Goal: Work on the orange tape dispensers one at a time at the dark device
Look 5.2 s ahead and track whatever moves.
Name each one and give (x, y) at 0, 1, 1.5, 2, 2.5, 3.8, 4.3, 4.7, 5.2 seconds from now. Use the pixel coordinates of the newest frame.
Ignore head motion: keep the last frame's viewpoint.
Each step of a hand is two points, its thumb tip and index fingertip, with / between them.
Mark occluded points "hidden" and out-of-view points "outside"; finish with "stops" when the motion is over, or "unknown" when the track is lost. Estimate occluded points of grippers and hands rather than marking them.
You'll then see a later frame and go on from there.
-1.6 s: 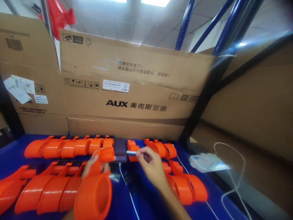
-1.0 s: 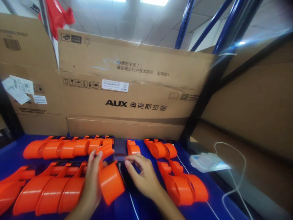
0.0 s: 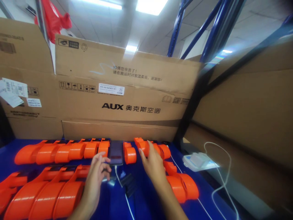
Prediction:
orange tape dispenser: (143, 147) (140, 152) stops
orange tape dispenser: (157, 149) (148, 148) (150, 139) (114, 170) (113, 184) hidden (99, 191) (111, 192) (107, 194)
black plastic blade cover: hidden hidden (148, 126) (112, 145) (120, 153) hidden (111, 153) (118, 159) (113, 162)
left hand: (102, 155)/(105, 153) (110, 159)/(114, 159) (110, 160)/(115, 158) (107, 158)/(109, 153) (113, 161)/(114, 155) unknown
right hand: (142, 148)/(148, 140) (150, 150)/(153, 148) (154, 147)/(158, 148) (124, 183)/(128, 180) (123, 163)/(123, 171) (125, 169)/(121, 163) (120, 169)/(120, 174) (124, 167)/(121, 153) (121, 172)/(118, 152)

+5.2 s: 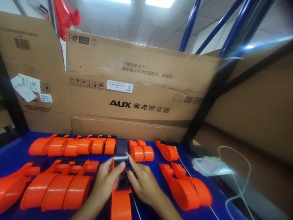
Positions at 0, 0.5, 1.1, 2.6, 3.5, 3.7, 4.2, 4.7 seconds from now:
orange tape dispenser: (121, 196) (119, 193) (122, 193) (117, 194) (120, 196) (115, 193) (113, 192) (120, 197)
small metal blade: hidden hidden hidden hidden hidden hidden (116, 153) (124, 161)
black plastic blade cover: (121, 160) (119, 158) (119, 159) (119, 159) (121, 161) (128, 159) (131, 173) hidden
left hand: (124, 162)/(123, 166) (121, 158)/(121, 164) (125, 161)/(125, 163) (120, 157)/(121, 168) (125, 162)/(125, 165) (117, 155)/(121, 165) (114, 153)/(121, 166) (125, 162)/(126, 166)
right hand: (129, 171)/(126, 150) (128, 170)/(126, 149) (131, 171)/(126, 155) (136, 165)/(134, 166) (129, 168)/(123, 157) (133, 163)/(128, 154) (138, 173)/(131, 167) (133, 164)/(129, 160)

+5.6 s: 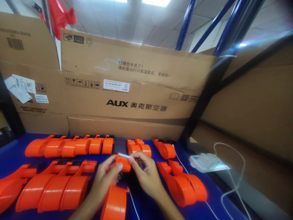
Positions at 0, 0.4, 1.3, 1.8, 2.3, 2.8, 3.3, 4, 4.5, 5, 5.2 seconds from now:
orange tape dispenser: (115, 194) (111, 193) (97, 192) (114, 169) (154, 136) (154, 146) (154, 147) (154, 151) stops
orange tape dispenser: (166, 150) (166, 150) (166, 150) (166, 150) (166, 150) (166, 150) (163, 148) (160, 146) (162, 134) (125, 154) (112, 179)
small metal blade: (125, 156) (128, 154) (115, 178) hidden hidden hidden hidden hidden hidden hidden hidden
black plastic blade cover: hidden hidden hidden hidden hidden hidden hidden hidden (162, 127) (133, 139) (115, 146)
left hand: (122, 162)/(123, 156) (117, 160)/(117, 155) (98, 152)/(102, 168) (102, 151)/(100, 150) (106, 153)/(111, 149) (110, 155)/(115, 152) (114, 155)/(118, 156) (116, 156)/(119, 157) (117, 157)/(120, 158) (114, 154)/(117, 149) (114, 156)/(115, 153)
right hand: (131, 157)/(129, 160) (133, 155)/(133, 157) (117, 178)/(115, 177) (123, 187)/(123, 157) (152, 144)/(161, 133) (155, 143)/(160, 138) (157, 145)/(160, 142) (164, 145)/(166, 142) (165, 136)/(169, 133) (130, 159)/(133, 151) (125, 163)/(125, 160)

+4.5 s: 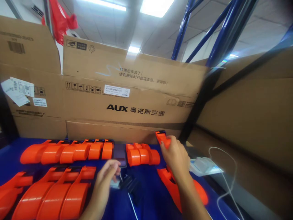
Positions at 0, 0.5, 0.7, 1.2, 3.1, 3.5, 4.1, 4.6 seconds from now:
orange tape dispenser: (164, 142) (138, 166) (121, 188) (120, 195) (108, 195) (123, 204) (122, 205) (120, 205)
black plastic blade cover: (161, 132) (134, 144) (116, 152) (121, 157) (111, 153) (120, 164) (118, 164) (117, 164)
small blue plastic tab: hidden hidden hidden (121, 175) (120, 167) hidden hidden hidden
left hand: (118, 162)/(120, 164) (115, 160)/(118, 154) (115, 162)/(115, 158) (118, 162)/(118, 165) (108, 157)/(110, 165) (122, 166)/(122, 169) (121, 165)/(120, 169) (120, 164)/(121, 166)
right hand: (163, 141)/(168, 138) (131, 165)/(134, 157) (127, 169)/(126, 166) (129, 167)/(131, 174) (127, 170)/(124, 169) (128, 174)/(126, 159) (127, 175)/(124, 157) (129, 178)/(123, 157)

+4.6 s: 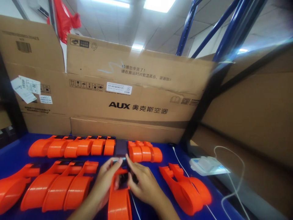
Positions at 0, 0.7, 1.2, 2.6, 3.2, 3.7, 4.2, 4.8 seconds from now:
orange tape dispenser: (119, 196) (118, 197) (121, 196) (116, 197) (122, 195) (117, 193) (111, 190) (122, 198)
small metal blade: hidden hidden hidden hidden hidden hidden (118, 153) (129, 161)
black plastic blade cover: (119, 160) (117, 163) (118, 163) (119, 163) (126, 160) (134, 174) hidden hidden
left hand: (122, 160)/(123, 162) (125, 164)/(123, 164) (124, 165)/(124, 162) (123, 170)/(123, 163) (125, 166)/(123, 154) unknown
right hand: (131, 174)/(125, 154) (132, 173)/(125, 160) (129, 170)/(124, 162) (141, 167)/(138, 168) (131, 164)/(128, 157) (138, 173)/(135, 171) (137, 171)/(133, 170) (133, 162)/(130, 160)

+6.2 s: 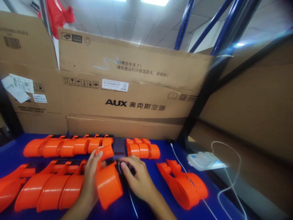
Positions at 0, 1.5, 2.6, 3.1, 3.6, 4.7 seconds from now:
orange tape dispenser: (107, 142) (107, 142) (117, 141) (111, 168) (110, 181) (109, 187)
right hand: (123, 165)/(118, 161) (160, 138)/(162, 137) (118, 155)/(116, 131) (112, 192)/(107, 160) (123, 157)/(123, 161) (125, 162)/(124, 167)

